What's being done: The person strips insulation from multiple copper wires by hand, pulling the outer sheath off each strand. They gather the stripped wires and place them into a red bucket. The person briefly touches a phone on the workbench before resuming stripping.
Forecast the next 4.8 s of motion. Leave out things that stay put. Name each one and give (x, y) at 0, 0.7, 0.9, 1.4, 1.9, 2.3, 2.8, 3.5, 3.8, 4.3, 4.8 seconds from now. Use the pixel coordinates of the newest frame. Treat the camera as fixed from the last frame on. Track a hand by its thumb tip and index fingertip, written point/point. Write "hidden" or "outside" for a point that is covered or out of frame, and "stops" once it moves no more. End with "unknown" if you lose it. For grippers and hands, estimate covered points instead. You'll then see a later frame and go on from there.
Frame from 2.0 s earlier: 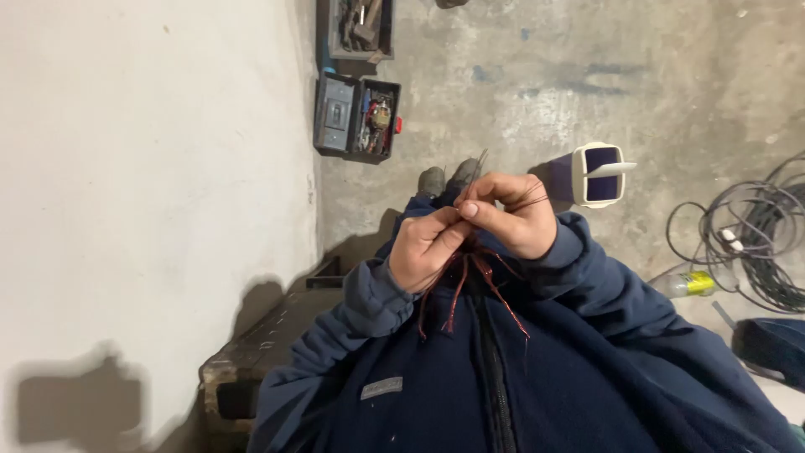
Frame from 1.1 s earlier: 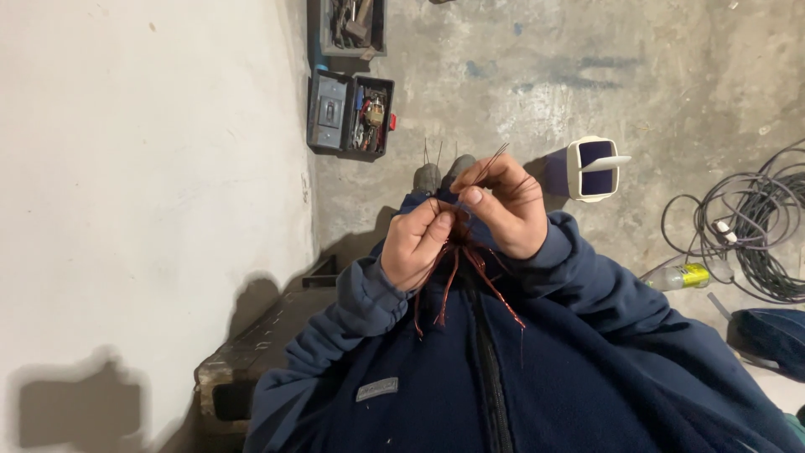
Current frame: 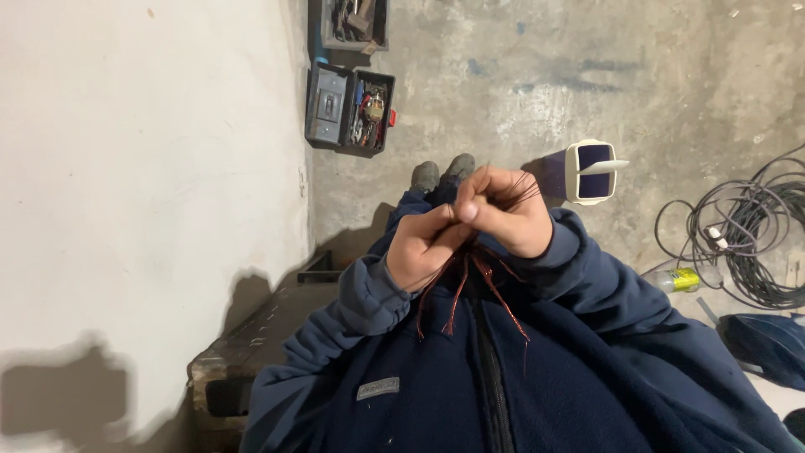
branched twisted copper wire bundle: (467, 252) (463, 253) (461, 254) (448, 253) (425, 252) (435, 231) (403, 186) (386, 181) (390, 185) stops
left hand: (468, 227)/(469, 227) (462, 233)/(464, 224) (463, 232)/(465, 226) (453, 221)/(463, 218) (437, 216)/(444, 230) (456, 184)/(465, 200) (444, 215)/(447, 212) (429, 207)/(437, 203) (432, 214)/(445, 211) (440, 217)/(454, 217) (435, 211)/(446, 213)
right hand: (467, 203)/(468, 207) (484, 191)/(479, 201) (478, 212)/(475, 217) (498, 207)/(477, 211) (515, 183)/(491, 168) (488, 184)/(470, 157) (480, 237)/(478, 248) (465, 232)/(465, 217) (481, 236)/(467, 259) (490, 258)/(498, 221) (514, 262)/(505, 268)

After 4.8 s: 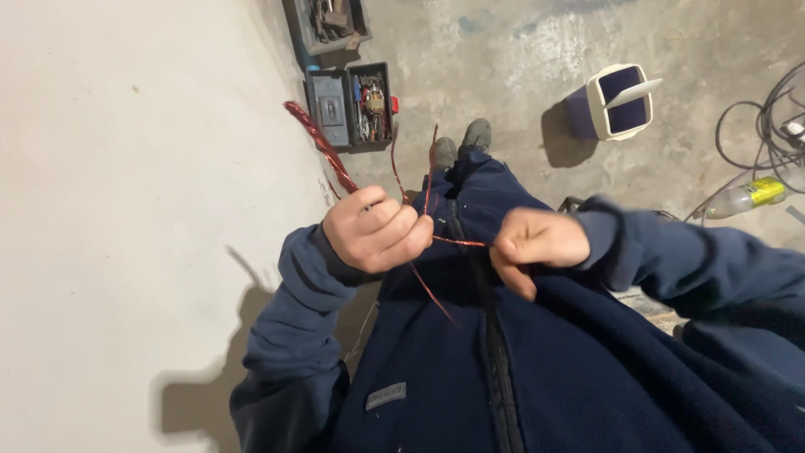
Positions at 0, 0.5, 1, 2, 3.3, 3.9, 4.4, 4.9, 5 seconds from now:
branched twisted copper wire bundle: (370, 205) (375, 200) (420, 238) (428, 230) (470, 56) (677, 87) outside outside outside
left hand: (416, 219)/(425, 220) (431, 221)/(426, 208) (427, 199)/(435, 162) (404, 203)/(443, 167) (419, 27)/outside outside outside (743, 142)/(729, 158) (736, 173)/(721, 187)
right hand: (506, 255)/(506, 257) (505, 243)/(530, 282) (455, 187)/(446, 158) (452, 238)/(452, 157) (452, 125)/(446, 119) (637, 121)/(629, 120) (751, 137)/(753, 126) outside outside

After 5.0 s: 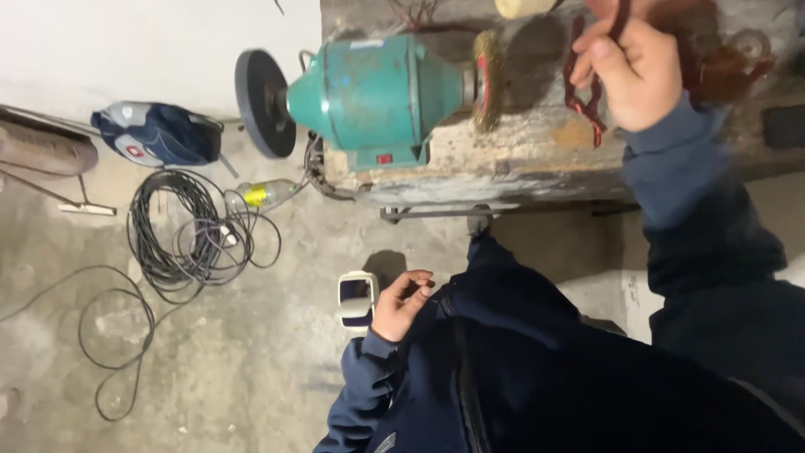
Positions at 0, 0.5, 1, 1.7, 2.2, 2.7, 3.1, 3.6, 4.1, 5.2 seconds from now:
branched twisted copper wire bundle: (619, 15) outside outside outside outside hidden hidden hidden hidden hidden
brush-like copper wire bundle: (572, 73) hidden hidden (600, 55) (594, 53) (564, 198) (552, 233) (533, 284) (528, 314) (590, 182)
left hand: (427, 290)/(429, 277) (494, 223)/(486, 215) (498, 202)/(488, 195) (530, 242)/(534, 229) (566, 225)/(559, 213) (547, 192)/(541, 180) (517, 229)/(533, 226) (498, 273)/(518, 277) (503, 301)/(528, 315) (513, 294)/(517, 280)
right hand: (597, 43)/(583, 52) outside (455, 10)/(455, 28) (614, 131)/(621, 123) (574, 109)/(586, 95) (623, 219)/(612, 207) (595, 257)/(605, 273) (559, 301)/(557, 299) (561, 322)/(561, 353) (585, 198)/(585, 205)

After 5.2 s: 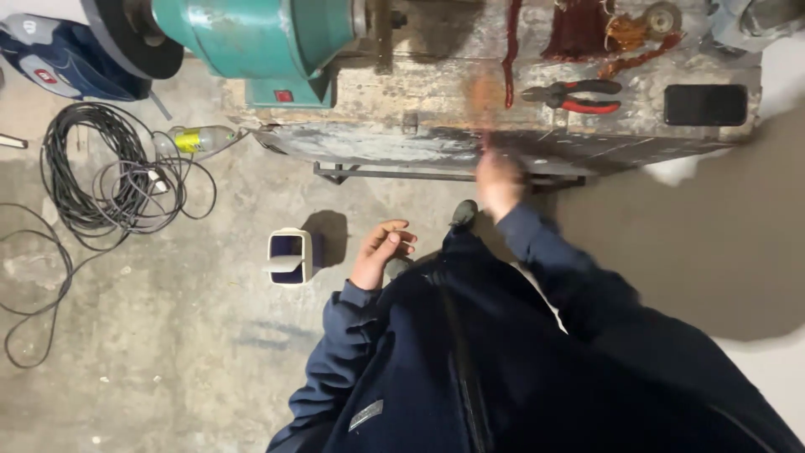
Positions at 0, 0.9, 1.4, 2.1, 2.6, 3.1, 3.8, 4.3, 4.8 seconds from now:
brush-like copper wire bundle: (487, 136) (294, 257) (330, 344) (530, 340) (541, 332) (536, 334) (527, 328) (521, 322) (529, 324)
left hand: (394, 236)/(404, 225) (291, 260)/(288, 250) (337, 323)/(330, 328) (512, 321)/(501, 327) (521, 319)/(508, 322) (523, 327)/(508, 330) (516, 317)/(506, 312) (510, 311)/(499, 312) (518, 319)/(503, 315)
right hand: (486, 154)/(488, 163) (338, 265)/(354, 279) (316, 339)/(313, 333) (507, 332)/(498, 327) (518, 333)/(511, 334) (497, 328)/(494, 330) (480, 331)/(482, 318) (500, 321)/(498, 323) (498, 326)/(495, 321)

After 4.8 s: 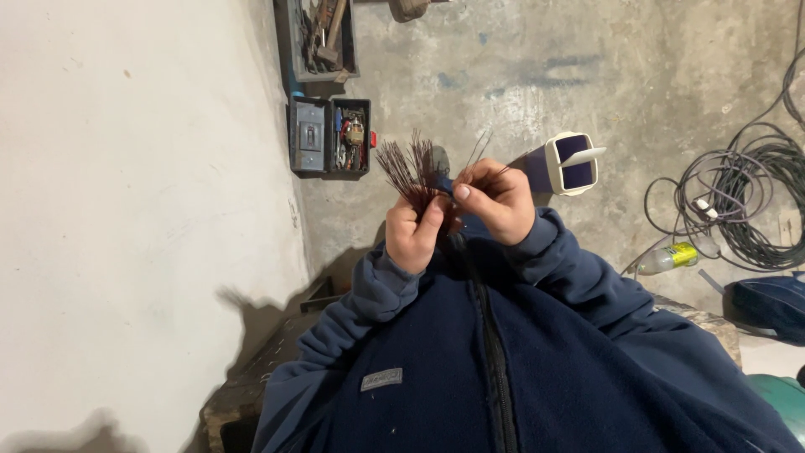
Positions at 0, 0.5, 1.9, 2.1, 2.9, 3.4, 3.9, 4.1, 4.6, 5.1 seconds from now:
brush-like copper wire bundle: (420, 195) (424, 198) (413, 194) (414, 193) (425, 229) (412, 221) (396, 209) (401, 219) (381, 209) (380, 198)
left hand: (438, 200)/(449, 198) (445, 207)/(454, 200) (443, 199)/(440, 193) (443, 199)/(442, 193) (441, 208)/(442, 198) (430, 209)/(427, 196) (419, 203)/(413, 193) (426, 212)/(421, 202) (411, 205)/(406, 196) (410, 199)/(405, 191)
right hand: (460, 188)/(461, 191) (461, 193)/(456, 176) (496, 188)/(487, 185) (556, 173)/(548, 157) (477, 231)/(466, 246) (475, 218)/(475, 208) (467, 223)/(475, 211) (481, 232)/(473, 226) (481, 228)/(479, 245) (484, 231)/(490, 247)

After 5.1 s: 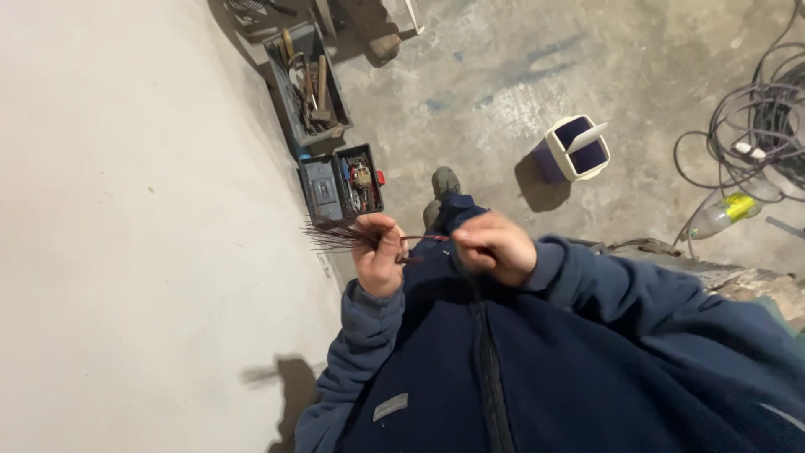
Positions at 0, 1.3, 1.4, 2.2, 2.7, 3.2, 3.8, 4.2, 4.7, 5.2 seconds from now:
brush-like copper wire bundle: (364, 237) (406, 225) (413, 224) (413, 223) (408, 229) (408, 226) (406, 229) (402, 231) (402, 232) (409, 230)
left hand: (394, 229)/(390, 223) (431, 229)/(441, 230) (439, 230)/(447, 231) (436, 236)/(453, 234) (435, 234)/(440, 228) (434, 231)/(441, 227) (434, 232)/(442, 228) (427, 230)/(437, 227) (423, 231)/(429, 225) (432, 234)/(441, 234)
right hand: (464, 243)/(477, 256) (489, 228)/(473, 234) (457, 216)/(446, 206) (437, 227)/(443, 223) (438, 222)/(445, 216) (439, 218)/(446, 212) (437, 217)/(443, 214) (438, 214)/(443, 213) (448, 216)/(441, 209) (446, 221)/(437, 212)

